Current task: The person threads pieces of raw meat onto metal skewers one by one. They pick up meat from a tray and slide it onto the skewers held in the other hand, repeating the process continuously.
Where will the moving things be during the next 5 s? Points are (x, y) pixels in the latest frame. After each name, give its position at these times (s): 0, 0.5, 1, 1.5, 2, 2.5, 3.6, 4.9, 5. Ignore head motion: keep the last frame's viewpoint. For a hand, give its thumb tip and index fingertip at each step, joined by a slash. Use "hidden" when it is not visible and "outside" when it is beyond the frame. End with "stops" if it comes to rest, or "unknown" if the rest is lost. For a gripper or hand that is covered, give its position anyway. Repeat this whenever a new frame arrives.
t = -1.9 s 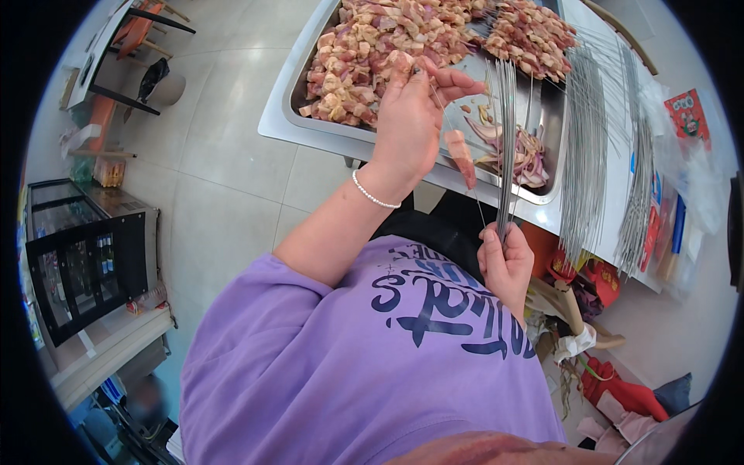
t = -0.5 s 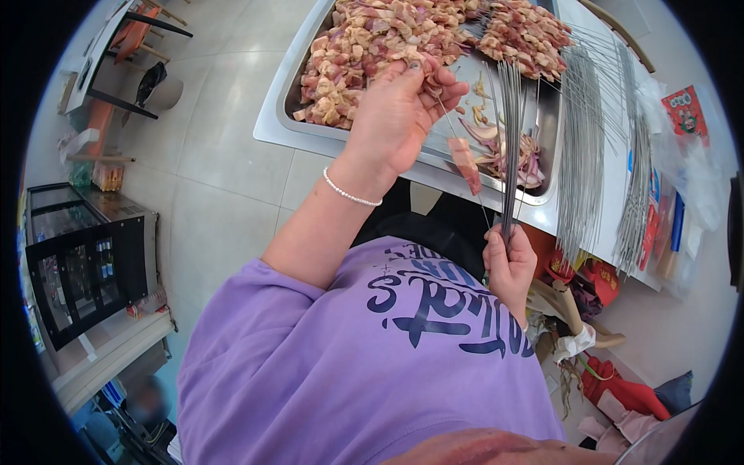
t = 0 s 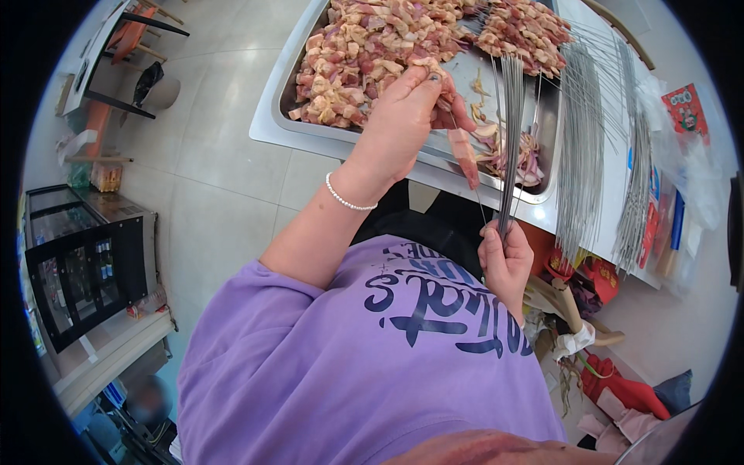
bundle of metal skewers: (511, 151) (506, 153) (506, 156) (503, 149) (501, 147) (502, 142) (496, 138) (490, 111) (492, 116)
metal skewer with meat: (466, 160) (462, 163) (460, 165) (455, 160) (452, 160) (449, 156) (446, 147) (445, 129) (455, 123)
raw meat piece: (436, 77) (431, 78) (432, 80) (431, 79) (430, 84) (433, 72) (429, 89) (417, 84) (428, 73)
left hand: (436, 79)/(457, 87) (415, 55)/(442, 52) (418, 52)/(437, 49) (422, 58)/(438, 60) (416, 52)/(438, 63) (425, 66)/(442, 75) (417, 56)/(437, 65) (400, 36)/(429, 37) (408, 32)/(443, 29)
right hand: (490, 229)/(487, 232) (485, 237)/(481, 240) (479, 237)/(475, 240) (475, 231)/(471, 234) (470, 230)/(467, 231) (468, 223)/(465, 225) (468, 220)/(464, 223) (477, 198)/(473, 202) (494, 194)/(495, 197)

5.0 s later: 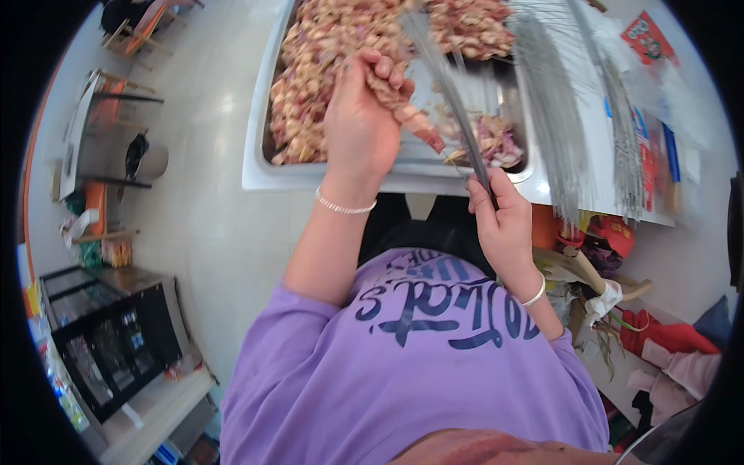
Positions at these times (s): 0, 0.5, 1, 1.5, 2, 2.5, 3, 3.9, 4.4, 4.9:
bundle of metal skewers: (456, 110) (560, 9) (617, 115) (516, 139) (506, 136) (493, 131) (473, 131) (468, 135) (469, 137) (473, 138)
metal skewer with meat: hidden hidden hidden hidden (451, 134) (443, 133) (432, 169) (422, 140) stops
fatty raw meat strip: hidden hidden hidden hidden hidden (319, 83) (330, 78) (351, 71) (344, 69) (349, 72)
left hand: (354, 57)/(385, 44) (319, 78)/(347, 59) (295, 114)/(300, 104) (356, 132)/(341, 123) (323, 117)/(330, 108) (317, 90)/(323, 87) (295, 93)/(293, 83) (348, 73)/(363, 65) (342, 73)/(358, 62) (351, 76)/(372, 69)
right hand: (478, 183)/(480, 185) (574, 35)/(574, 29) (580, 132)/(559, 133) (505, 203)/(485, 198) (494, 213)/(479, 217) (485, 212)/(474, 217) (471, 216)/(472, 222) (475, 217)/(469, 220) stops

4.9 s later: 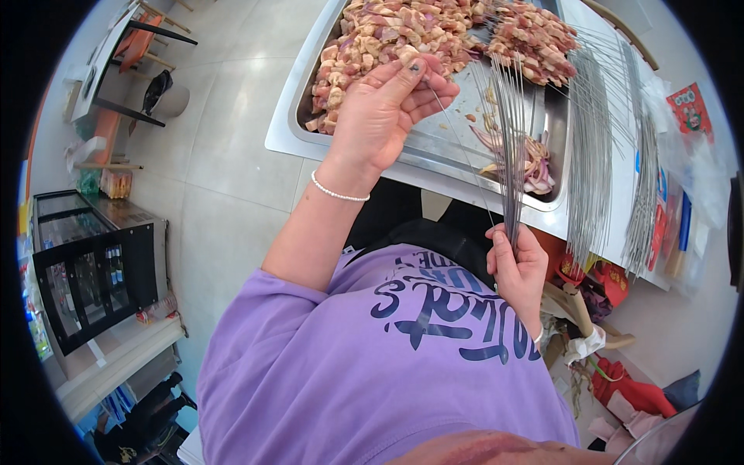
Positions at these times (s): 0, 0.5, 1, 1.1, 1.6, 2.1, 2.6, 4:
bundle of metal skewers: (511, 157) (517, 152) (518, 153) (518, 154) (521, 144) (515, 149) (512, 147) (508, 148)
metal skewer with meat: (463, 149) (467, 151) (469, 155) (470, 155) (478, 154) (467, 147) (463, 146) (458, 146)
fatty raw meat strip: (412, 58) (423, 68) (427, 68) (429, 71) (449, 85) (432, 85) (432, 85) (433, 94)
left hand: (414, 62)/(435, 61) (423, 72)/(445, 72) (425, 73)/(446, 74) (430, 76)/(450, 77) (441, 83)/(460, 76) (412, 52)/(434, 51) (408, 51)/(431, 57) (414, 63)/(437, 65)

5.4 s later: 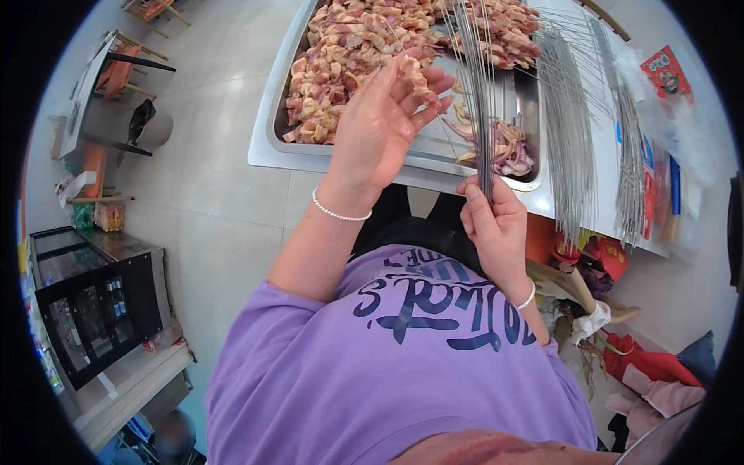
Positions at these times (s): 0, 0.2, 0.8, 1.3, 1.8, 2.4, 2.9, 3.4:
bundle of metal skewers: (481, 105) (468, 111) (513, 122) (506, 132) (504, 136) (473, 139) stops
metal skewer with meat: (442, 122) (447, 131) (471, 120) (462, 128) (462, 131) (428, 137) stops
fatty raw meat strip: (417, 81) (432, 87) (467, 103) (456, 115) (457, 118) (429, 141) stops
raw meat piece: hidden hidden hidden hidden hidden (363, 58) (369, 63) (379, 67)
left hand: (393, 67)/(422, 57) (404, 71)/(415, 75) (357, 102)/(362, 87) (351, 88)/(353, 78) (359, 105)/(356, 94) (363, 60)/(384, 52) (365, 59)/(388, 56) (367, 58)/(392, 64)
right hand: (470, 189)/(462, 192) (462, 193)/(456, 193) (494, 196)/(486, 197) (491, 205)/(483, 205) (489, 207)/(480, 206) (474, 215)/(467, 218) stops

